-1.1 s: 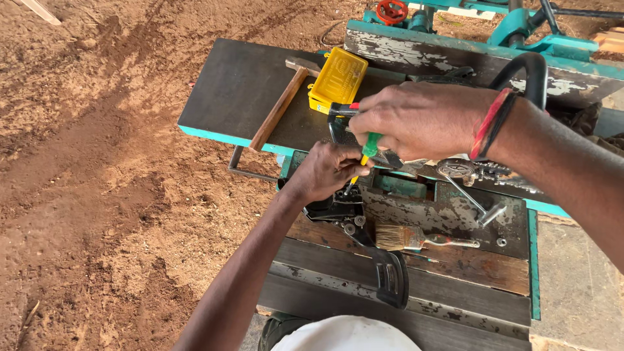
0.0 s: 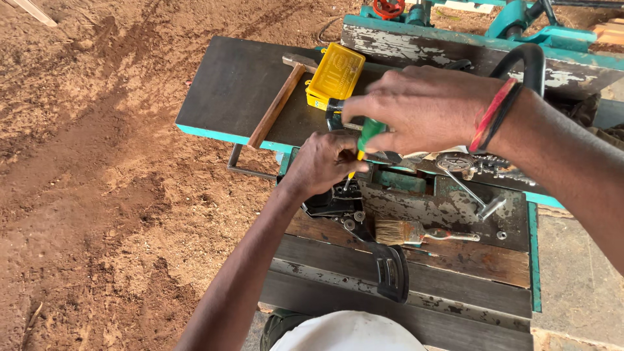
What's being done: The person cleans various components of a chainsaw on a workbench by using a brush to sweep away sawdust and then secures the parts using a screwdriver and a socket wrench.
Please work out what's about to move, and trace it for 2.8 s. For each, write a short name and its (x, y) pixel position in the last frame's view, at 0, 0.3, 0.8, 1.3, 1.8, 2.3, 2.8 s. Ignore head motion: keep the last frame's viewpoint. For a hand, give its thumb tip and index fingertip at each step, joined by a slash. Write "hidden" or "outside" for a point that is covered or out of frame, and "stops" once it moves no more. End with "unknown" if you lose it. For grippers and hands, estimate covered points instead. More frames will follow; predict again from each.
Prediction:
green-handled screwdriver with yellow shaft: (361, 154) (361, 154) (362, 151) (373, 157) (444, 157) (472, 226) (478, 229)
left hand: (372, 173)/(359, 159) (371, 174)/(356, 159) (367, 173)/(356, 164) (345, 191)/(343, 184) (343, 186)/(342, 183) (392, 202)/(393, 193) (422, 216)/(426, 215)
right hand: (373, 139)/(368, 123) (373, 141)/(376, 125) (379, 139)/(368, 130) (385, 148)/(380, 136) (483, 159)/(477, 145) (500, 246)/(502, 235) (501, 248)/(501, 234)

